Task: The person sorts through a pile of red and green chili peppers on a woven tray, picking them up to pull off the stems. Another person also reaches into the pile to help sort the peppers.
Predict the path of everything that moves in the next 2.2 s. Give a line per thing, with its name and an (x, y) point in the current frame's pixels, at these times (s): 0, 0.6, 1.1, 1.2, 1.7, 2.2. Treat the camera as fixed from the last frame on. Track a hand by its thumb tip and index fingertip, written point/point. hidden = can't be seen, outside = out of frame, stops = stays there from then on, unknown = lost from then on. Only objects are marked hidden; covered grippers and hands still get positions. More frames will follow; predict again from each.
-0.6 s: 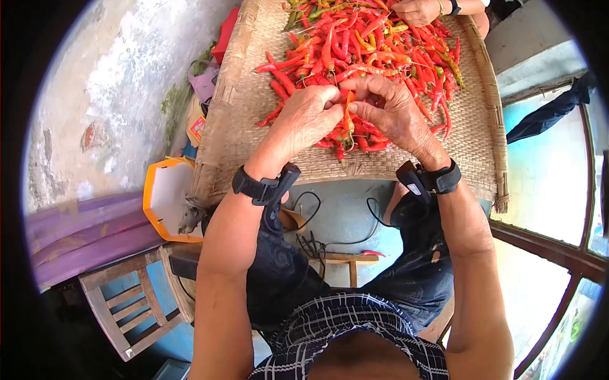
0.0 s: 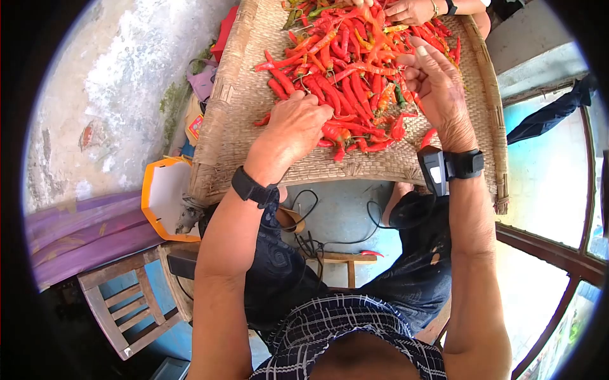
plump red chili pepper: hidden (342, 115) (396, 40) hidden hidden hidden
long red chili pepper: hidden (329, 88) (325, 81) (331, 84) (342, 121) hidden
left hand: (316, 129)/(323, 116) (338, 96)/(334, 86) (331, 85)/(334, 75) (337, 90)/(341, 77) (316, 96)/(312, 77) (308, 132)/(311, 119)
right hand: (408, 54)/(397, 50) (346, 130)/(347, 127) (405, 51)/(394, 50) (402, 51)/(391, 47) (364, 91)/(362, 94) (351, 99)/(346, 87)

